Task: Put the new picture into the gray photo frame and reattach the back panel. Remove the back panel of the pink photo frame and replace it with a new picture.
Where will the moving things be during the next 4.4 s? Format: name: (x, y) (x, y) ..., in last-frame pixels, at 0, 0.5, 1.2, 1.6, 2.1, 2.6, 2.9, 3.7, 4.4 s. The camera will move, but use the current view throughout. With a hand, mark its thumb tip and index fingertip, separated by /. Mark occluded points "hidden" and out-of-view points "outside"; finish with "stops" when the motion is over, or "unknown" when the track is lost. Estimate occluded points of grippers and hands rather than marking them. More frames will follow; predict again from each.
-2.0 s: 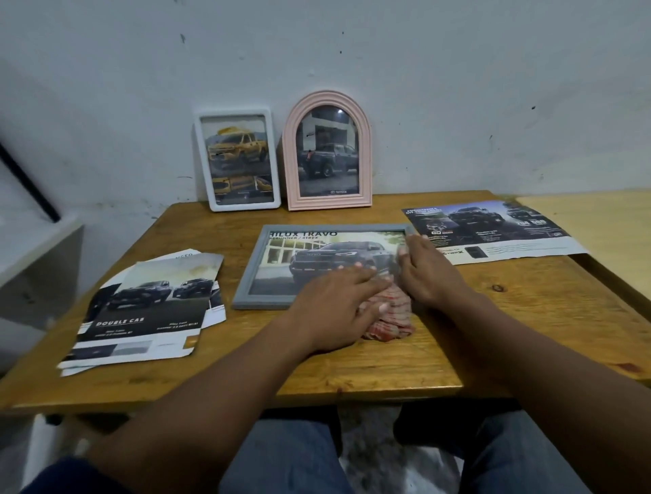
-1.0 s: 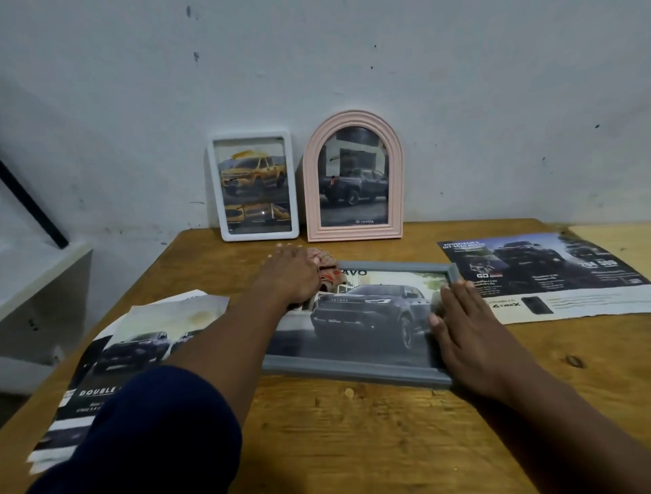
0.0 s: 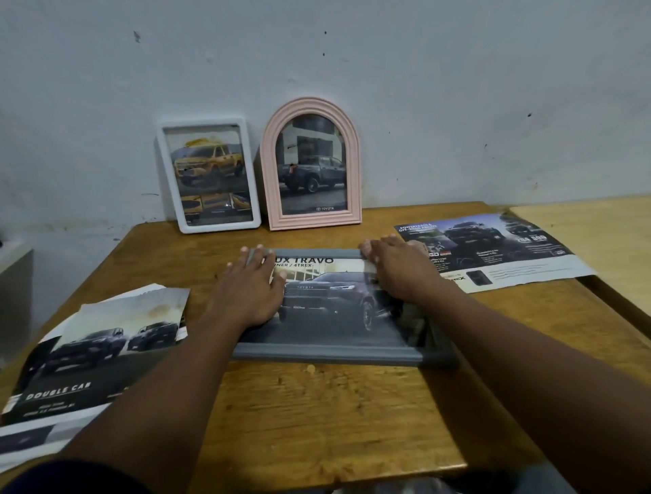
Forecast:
gray photo frame: (331, 304) (338, 295) (327, 278) (372, 186) (463, 149) (444, 157) stops
red checkered cloth: (399, 259) (501, 333) (480, 323) stops
pink arched photo frame: (311, 166) (311, 166) (311, 166) (311, 166) (311, 166) (311, 166) (311, 166) (312, 165) (327, 191)
arched dark truck picture with white back: (311, 165) (311, 165) (311, 165) (311, 165) (311, 165) (311, 165) (311, 165) (312, 165) (326, 189)
left hand: (282, 269)/(270, 247) (283, 265)/(264, 244) (252, 268)/(241, 273) (296, 191)/(278, 172) (407, 165)/(370, 135) (408, 173)/(371, 141) (415, 175)/(380, 138) (292, 183)/(263, 148) (296, 198)/(277, 185)
right hand: (377, 268)/(374, 249) (468, 308)/(459, 313) (397, 262)/(416, 255) (464, 181)/(479, 151) (530, 160)/(548, 136) (500, 166)/(516, 148) (500, 167)/(514, 145) (347, 175)/(357, 165) (381, 180)/(379, 173)

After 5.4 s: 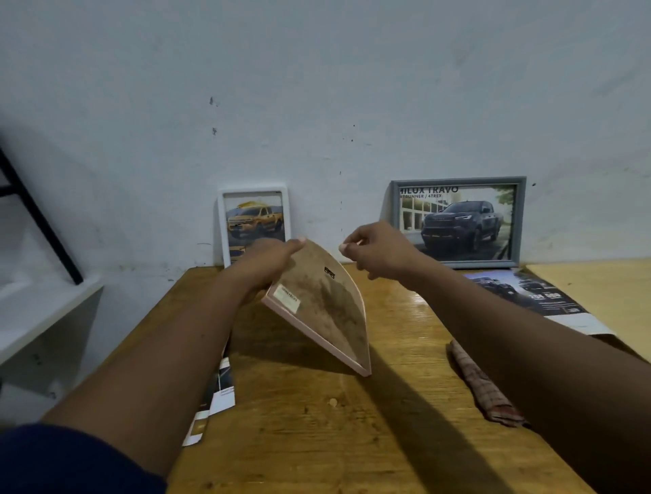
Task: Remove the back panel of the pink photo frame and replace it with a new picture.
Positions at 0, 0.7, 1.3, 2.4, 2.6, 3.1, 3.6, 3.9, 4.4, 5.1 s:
pink arched photo frame: (320, 309) (357, 341) (355, 340) (353, 332) (353, 332) (352, 329) stops
brown arched back panel: (323, 306) (357, 339) (354, 338) (356, 335) (356, 336) (357, 334) (357, 330) (353, 323) (346, 295) (463, 297)
left hand: (305, 232)/(301, 253) (315, 316)/(308, 319) (321, 306)/(316, 295) (328, 296)/(314, 288) (326, 294)/(313, 287) (326, 292)/(317, 289) (334, 302)/(313, 281) (330, 296)/(317, 280) (317, 271)/(301, 258) (434, 306)/(417, 290)
right hand: (341, 244)/(343, 248) (381, 319)/(387, 311) (346, 301)/(350, 280) (333, 284)/(342, 277) (331, 288)/(345, 280) (326, 273)/(343, 283) (326, 270)/(343, 276) (347, 273)/(359, 266) (387, 274)/(385, 254) (488, 280)/(481, 274)

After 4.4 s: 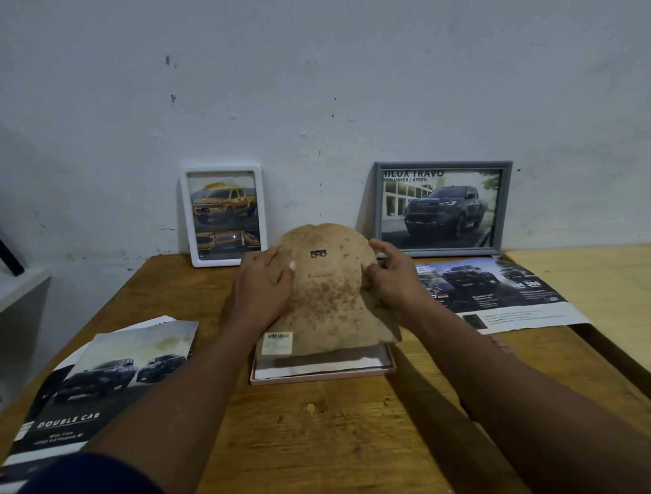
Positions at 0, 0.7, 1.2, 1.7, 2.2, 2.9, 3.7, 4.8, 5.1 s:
brown arched back panel: (325, 291) (447, 291) (427, 303) (418, 311) stops
arched dark truck picture with white back: (325, 363) (325, 363) (325, 363) (325, 363) (288, 332) (427, 285) (503, 289) (508, 296) (508, 296)
left hand: (293, 262)/(276, 246) (418, 298)/(400, 280) (407, 311)/(390, 300) (315, 293)/(306, 278) (274, 295)/(261, 279) (383, 273)/(366, 240) (471, 302)/(469, 295) (293, 305)/(288, 282) (237, 318)/(232, 298)
right hand: (370, 264)/(368, 242) (473, 269)/(465, 263) (436, 304)/(435, 298) (360, 296)/(363, 283) (301, 309)/(324, 288) (429, 245)/(436, 230) (513, 294)/(500, 281) (337, 305)/(337, 287) (270, 311)/(267, 296)

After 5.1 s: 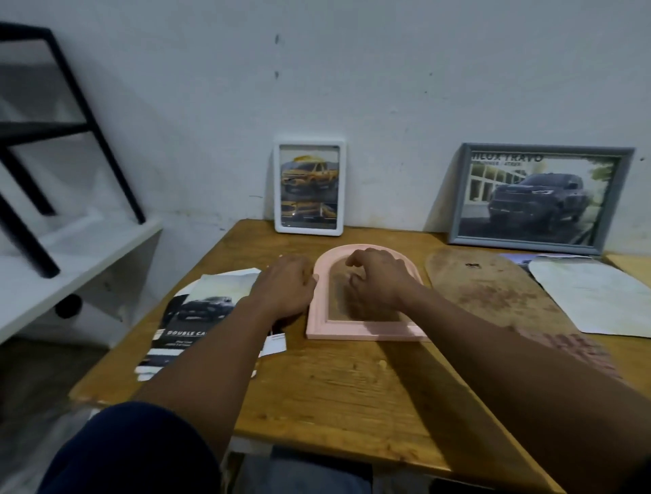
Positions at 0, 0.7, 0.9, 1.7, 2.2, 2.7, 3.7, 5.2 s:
brown arched back panel: (493, 295) (493, 295) (493, 295) (493, 295) (493, 295) (493, 295) (480, 286) (356, 289)
arched brochure picture with silver truck and dashboard prints: (273, 339) (271, 331) (267, 321) (323, 279) (370, 296) (361, 290) (354, 289) hidden
left hand: (318, 277)/(313, 259) (230, 296)/(218, 284) (217, 299)/(206, 288) (258, 292)/(247, 273) (348, 290)/(342, 272) (337, 281)/(331, 267) (451, 293)/(438, 279) (337, 282)/(324, 266)
right hand: (348, 275)/(344, 261) (251, 308)/(254, 275) (236, 314)/(253, 273) (340, 253)/(332, 225) (400, 284)/(398, 273) (381, 286)/(384, 273) (494, 281)/(539, 273) (380, 289)/(392, 283)

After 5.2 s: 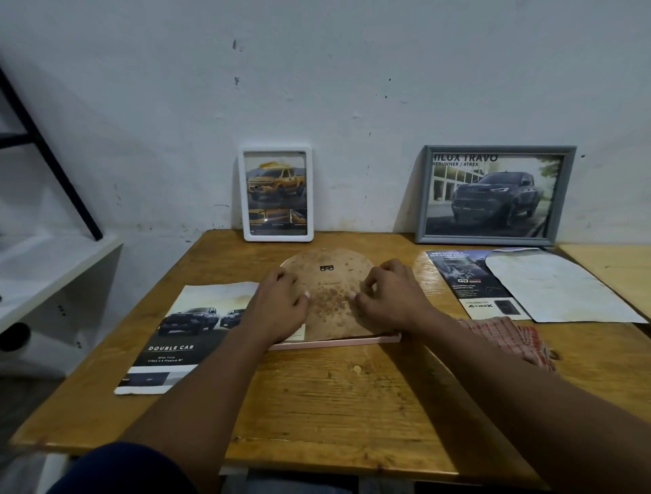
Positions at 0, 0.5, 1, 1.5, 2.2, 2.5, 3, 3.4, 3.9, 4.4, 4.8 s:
red checkered cloth: (509, 342) (509, 342) (509, 342) (509, 342) (509, 342) (509, 342) (509, 342) (509, 342) (495, 347) (505, 323) (373, 286)
pink arched photo frame: (328, 306) (328, 306) (327, 299) (326, 298) (392, 275) (407, 260) (358, 290) (363, 306) (370, 317) (382, 320) (365, 308)
brown arched back panel: (328, 295) (331, 302) (330, 303) (328, 302) (391, 277) (394, 266) hidden hidden hidden hidden hidden
arched brochure picture with silver truck and dashboard prints: hidden hidden hidden hidden hidden hidden (355, 287) (358, 301) (347, 299) (371, 304) (357, 304)
left hand: (309, 290)/(296, 274) (314, 283)/(299, 264) (317, 283)/(305, 261) (318, 280)/(306, 257) (367, 253)/(361, 240) (377, 202)/(389, 216) (329, 241)/(321, 249) (333, 283)/(311, 265) (414, 304)/(398, 272) (377, 281)/(362, 256) (319, 283)/(312, 261)
right hand: (353, 294)/(364, 286) (343, 282)/(349, 262) (334, 276)/(337, 264) (346, 275)/(353, 255) (435, 212)/(424, 207) (416, 172)/(410, 160) (383, 272)/(387, 258) (386, 287)/(389, 269) (466, 339)/(461, 312) (483, 290)/(472, 286) (359, 267)/(354, 260)

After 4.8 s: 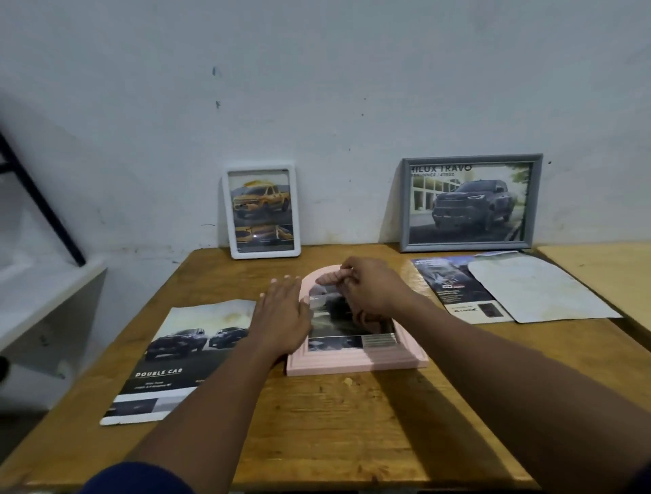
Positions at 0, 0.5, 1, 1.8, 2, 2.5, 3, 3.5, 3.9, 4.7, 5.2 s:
red checkered cloth: (358, 297) (334, 301) (332, 313) (327, 334) (326, 340) (353, 349) (380, 358) (408, 289) (397, 321) (353, 371) (342, 359)
left hand: (307, 297)/(299, 275) (308, 302)/(304, 278) (303, 288)/(301, 282) (301, 293)/(300, 282) (301, 292)/(299, 281) (304, 294)/(301, 282) (303, 296)/(301, 283) (328, 296)/(320, 277) (332, 301)/(317, 284) (357, 302)/(332, 271) (347, 358)/(342, 326)
right hand: (344, 279)/(340, 272) (327, 301)/(317, 282) (324, 307)/(342, 282) (311, 330)/(327, 300) (319, 342)/(306, 336) (333, 353)/(344, 342) (380, 366)/(358, 344) (388, 253)/(380, 260) (393, 316)/(392, 288) (391, 289)/(382, 278) (381, 310)/(378, 291)

